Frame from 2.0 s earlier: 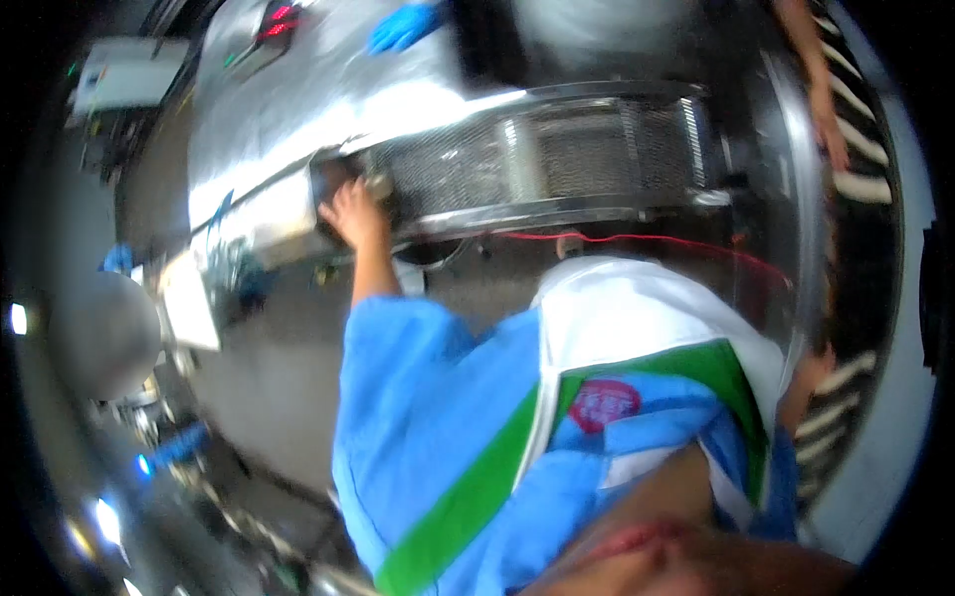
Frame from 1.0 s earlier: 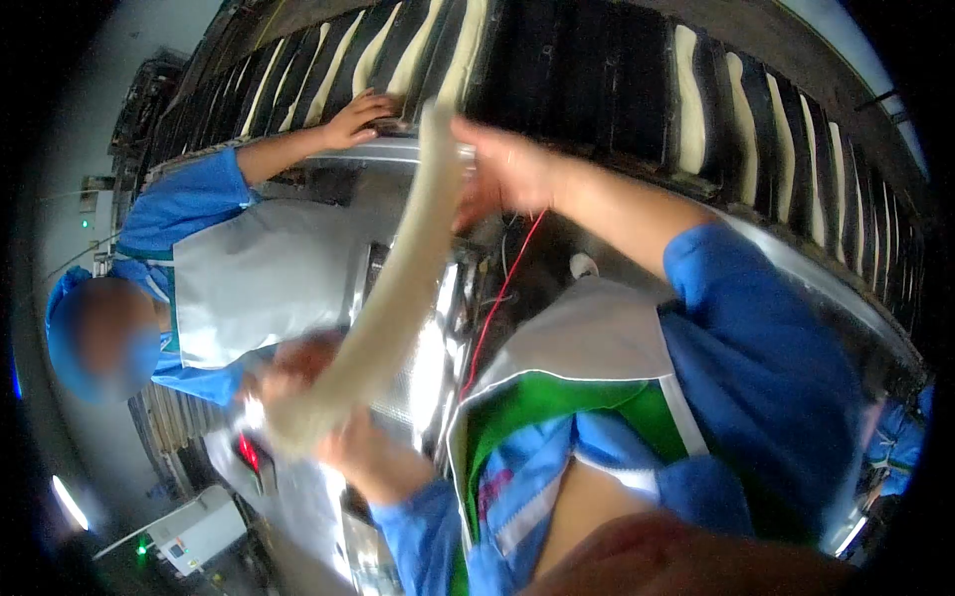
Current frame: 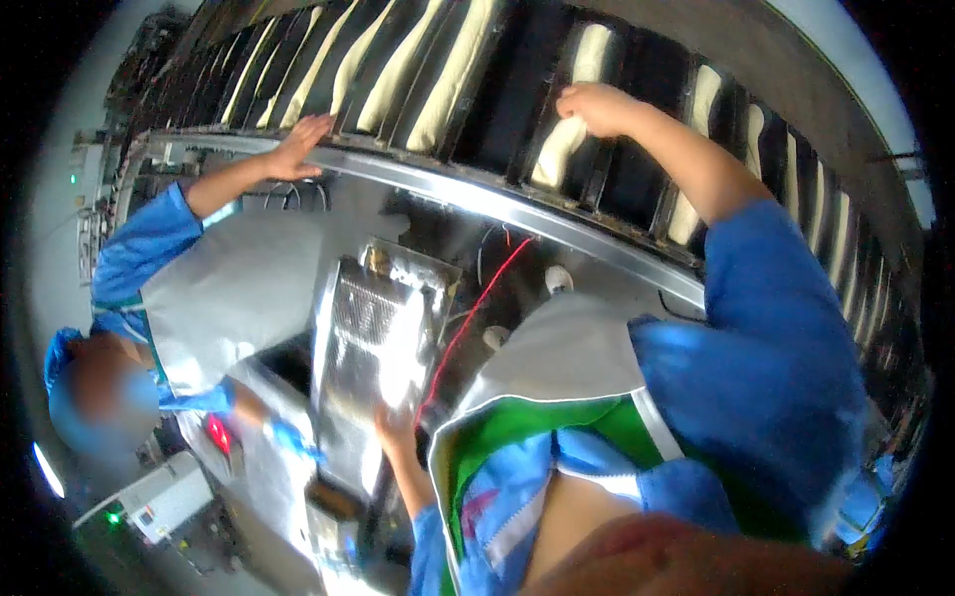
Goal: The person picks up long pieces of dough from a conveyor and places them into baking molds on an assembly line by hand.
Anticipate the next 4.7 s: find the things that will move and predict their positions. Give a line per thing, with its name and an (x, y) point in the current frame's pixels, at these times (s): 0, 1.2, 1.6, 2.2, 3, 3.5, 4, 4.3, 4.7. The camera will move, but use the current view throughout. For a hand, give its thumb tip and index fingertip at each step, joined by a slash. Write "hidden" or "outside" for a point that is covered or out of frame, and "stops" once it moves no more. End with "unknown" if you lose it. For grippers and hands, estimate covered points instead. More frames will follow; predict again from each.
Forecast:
long pale dough piece: (573, 107) (258, 477) (258, 477) (258, 477) (258, 477) hidden hidden hidden hidden
long pale dough piece: hidden hidden hidden hidden (323, 476) (325, 473) (268, 461) (262, 409) (441, 468)
left hand: (403, 409)/(387, 398) (353, 486)/(338, 488) (346, 492)/(335, 489) (338, 485)/(324, 482) (330, 489)/(314, 484) (322, 471)/(313, 464) (236, 506)/(221, 495) (208, 502)/(180, 463) (318, 485)/(303, 432)
right hand: (587, 118)/(571, 114) (525, 238)/(517, 214) (521, 240)/(512, 217) (525, 271)/(523, 241) (528, 211)/(526, 182) (514, 262)/(506, 231) (362, 361)/(350, 319) (264, 324)/(269, 316) (602, 374)/(655, 289)

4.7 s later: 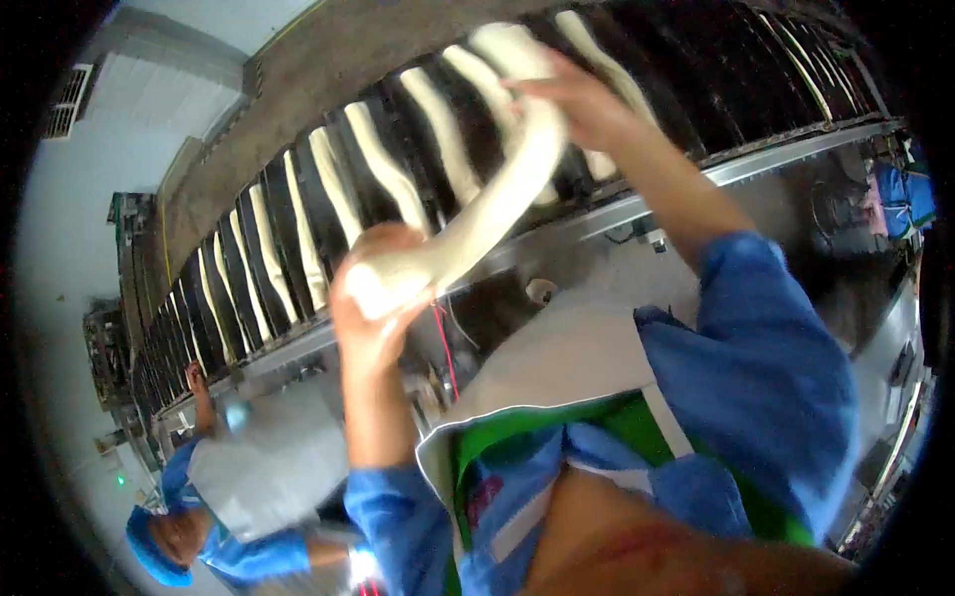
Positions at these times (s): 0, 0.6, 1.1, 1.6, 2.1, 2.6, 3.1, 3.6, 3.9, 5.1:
long pale dough piece: (504, 194) (666, 106) (659, 84) (395, 302) stops
long pale dough piece: hidden hidden hidden hidden hidden hidden (566, 577) (559, 554) (556, 547) (441, 153)
left hand: (440, 295)/(400, 241) (594, 222)/(608, 189) (493, 398)/(476, 391) (561, 507)/(547, 517) (573, 546)/(562, 561) (572, 551)/(561, 565) (576, 556)/(563, 574) (557, 555)/(551, 560) (555, 552)/(546, 558) (523, 363)/(490, 356)
right hand: (520, 89)/(512, 62) (664, 104)/(660, 71) (673, 124)/(662, 97) (661, 129)/(648, 115) (633, 168)/(623, 152) (642, 192)/(630, 172) (628, 200)/(616, 185) (638, 225)/(621, 206) (633, 229)/(621, 209) (452, 150)/(424, 154)

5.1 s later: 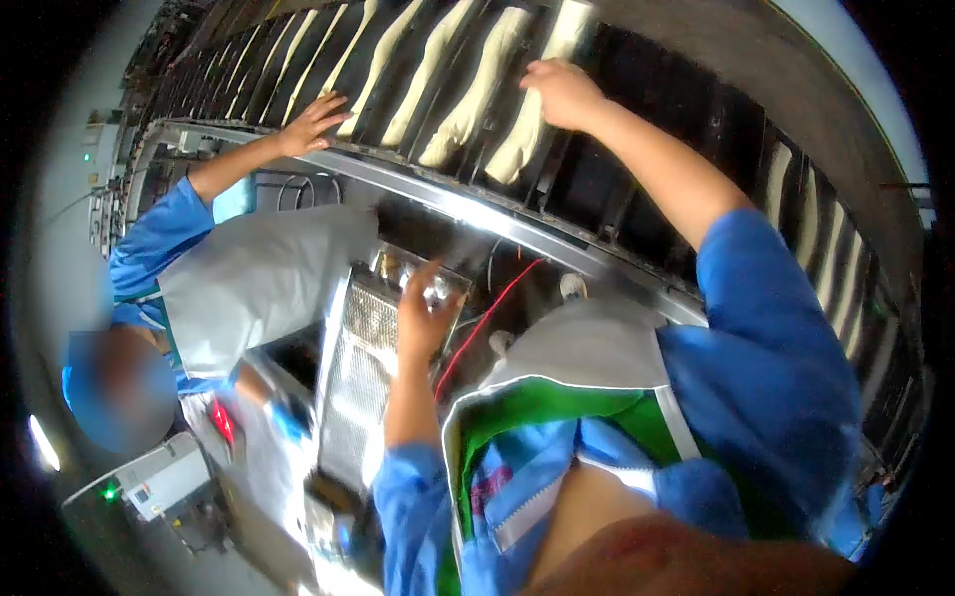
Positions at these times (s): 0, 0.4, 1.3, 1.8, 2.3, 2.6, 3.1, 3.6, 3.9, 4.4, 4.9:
long pale dough piece: (539, 97) (525, 109) (485, 136) stops
long pale dough piece: hidden hidden hidden hidden hidden hidden (323, 490) (332, 473) (321, 469) (248, 454) (532, 143)
left hand: (449, 298)/(431, 271) (408, 406)/(396, 399) (348, 482)/(334, 486) (341, 484)/(328, 486) (345, 490)/(331, 492) (347, 489)/(334, 491) (346, 489)/(335, 489) (332, 477)/(327, 473) (326, 471)/(314, 469) (221, 522)/(200, 495) (427, 295)/(424, 255)
right hand: (551, 102)/(528, 84) (519, 152)/(510, 152) (529, 220)/(550, 190) (551, 231)/(567, 195) (550, 239)/(558, 197) (546, 244)/(555, 202) (546, 248)/(551, 205) (529, 263)/(529, 224) (543, 247)/(546, 207) (337, 351)/(345, 339) (532, 114)/(528, 81)

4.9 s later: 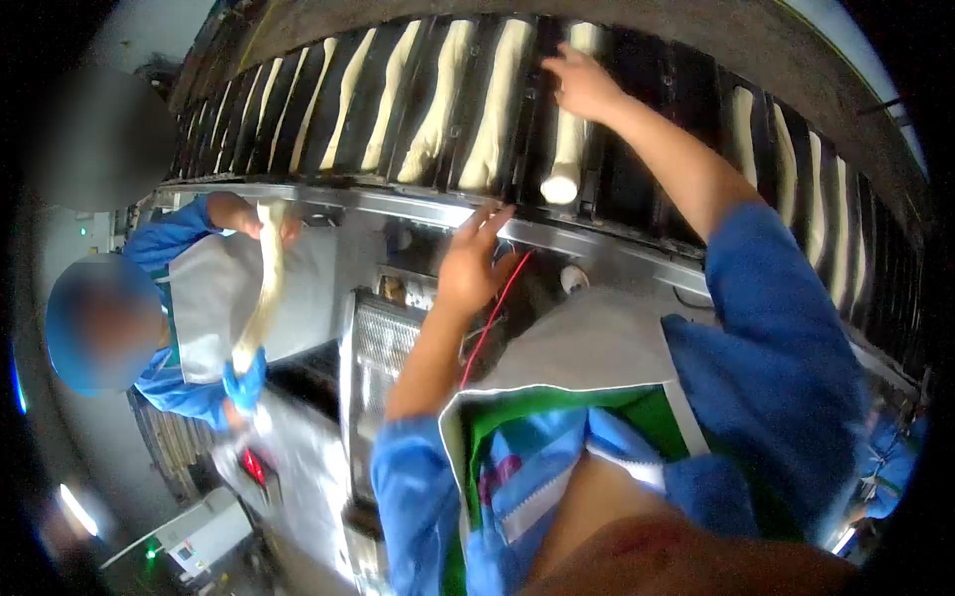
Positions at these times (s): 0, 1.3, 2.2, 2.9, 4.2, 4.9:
long pale dough piece: (571, 116) (505, 157) (505, 157) (505, 157) (505, 157) hidden
long pale dough piece: hidden hidden (596, 117) (560, 149) (417, 128) hidden
long pale dough piece: hidden hidden (377, 464) (384, 511) (481, 131) hidden
left hand: (508, 257)/(503, 217) (371, 489)/(357, 490) (376, 457)/(367, 461) (369, 500)/(352, 512) (462, 463)/(447, 460) (423, 511)/(409, 518)
right hand: (564, 94)/(555, 67) (344, 152)/(345, 155) (594, 103)/(589, 79) (529, 217)/(528, 192) (471, 160)/(451, 148) (584, 303)/(577, 282)

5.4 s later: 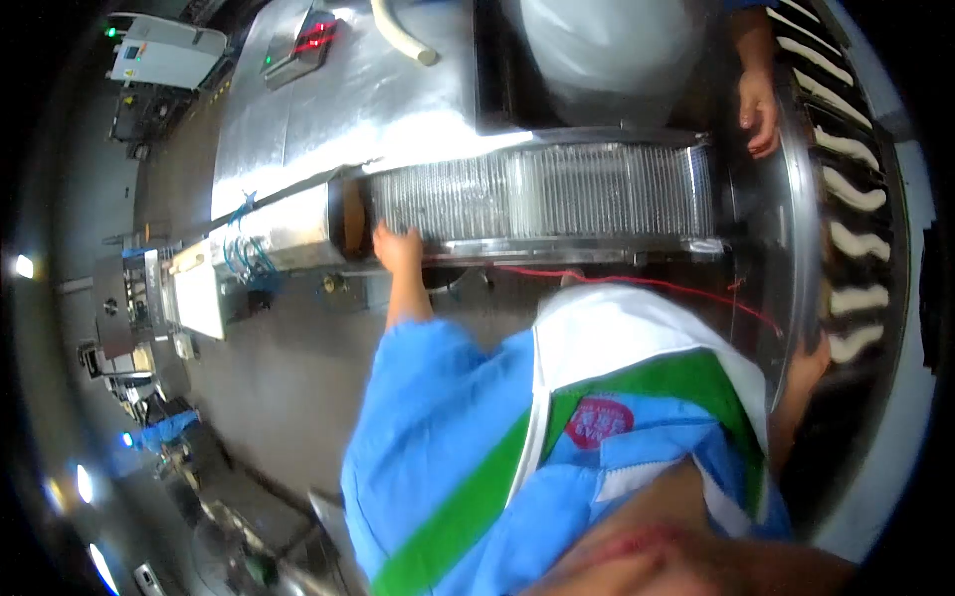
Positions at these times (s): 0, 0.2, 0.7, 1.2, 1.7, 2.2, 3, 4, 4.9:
long pale dough piece: hidden hidden (380, 216) (418, 214) (461, 244) (854, 357) (837, 355) (868, 326) (868, 326)
left hand: (411, 230)/(382, 221) (415, 234)/(386, 225) (414, 238)/(391, 225) (432, 212)/(422, 194) (439, 174)/(398, 151) (809, 380)/(829, 285) (673, 281)/(682, 265) (458, 257)/(438, 237) (398, 216)/(379, 193)
right hand: (805, 338)/(825, 329) (810, 331)/(832, 319) (805, 326)/(826, 308) (790, 344)/(812, 333) (774, 327)/(792, 312) (889, 327)/(875, 296) (826, 372)/(830, 355) (832, 328)/(844, 334) (833, 330)/(845, 329)

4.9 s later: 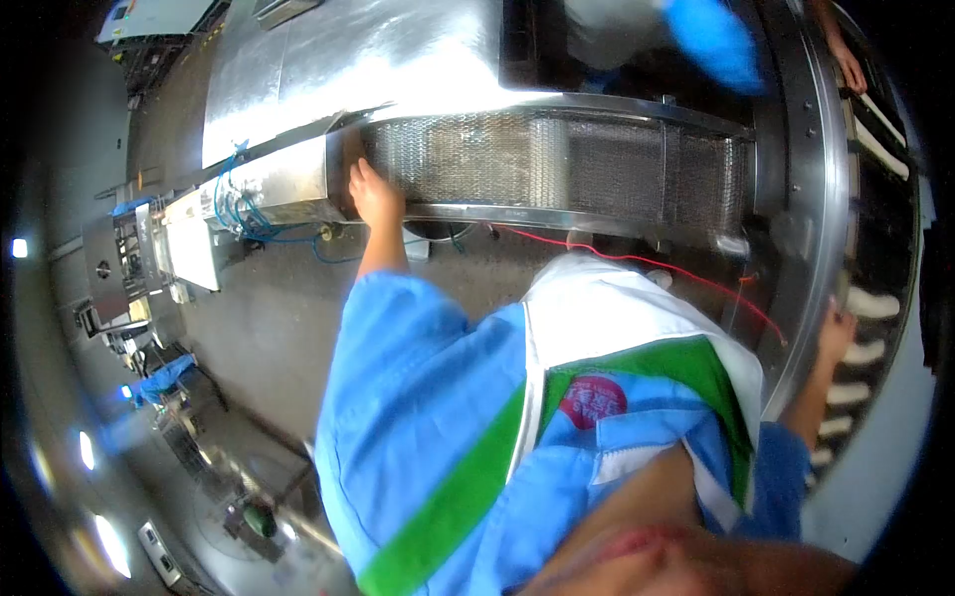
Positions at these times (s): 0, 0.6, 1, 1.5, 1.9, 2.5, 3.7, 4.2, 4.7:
long pale dough piece: hidden (370, 162) (390, 160) (383, 152) hidden (907, 302) hidden hidden hidden
left hand: (382, 182)/(361, 162) (378, 198)/(362, 178) (402, 172)/(392, 151) (367, 134)/(312, 130) unknown
right hand: (833, 303)/(845, 303) (838, 269)/(855, 278) (833, 281)/(850, 292) (830, 320)/(841, 327) (833, 350)/(846, 347) (849, 353)/(859, 350) (852, 255)/(867, 267) (850, 272)/(869, 279) (843, 293)/(862, 287)

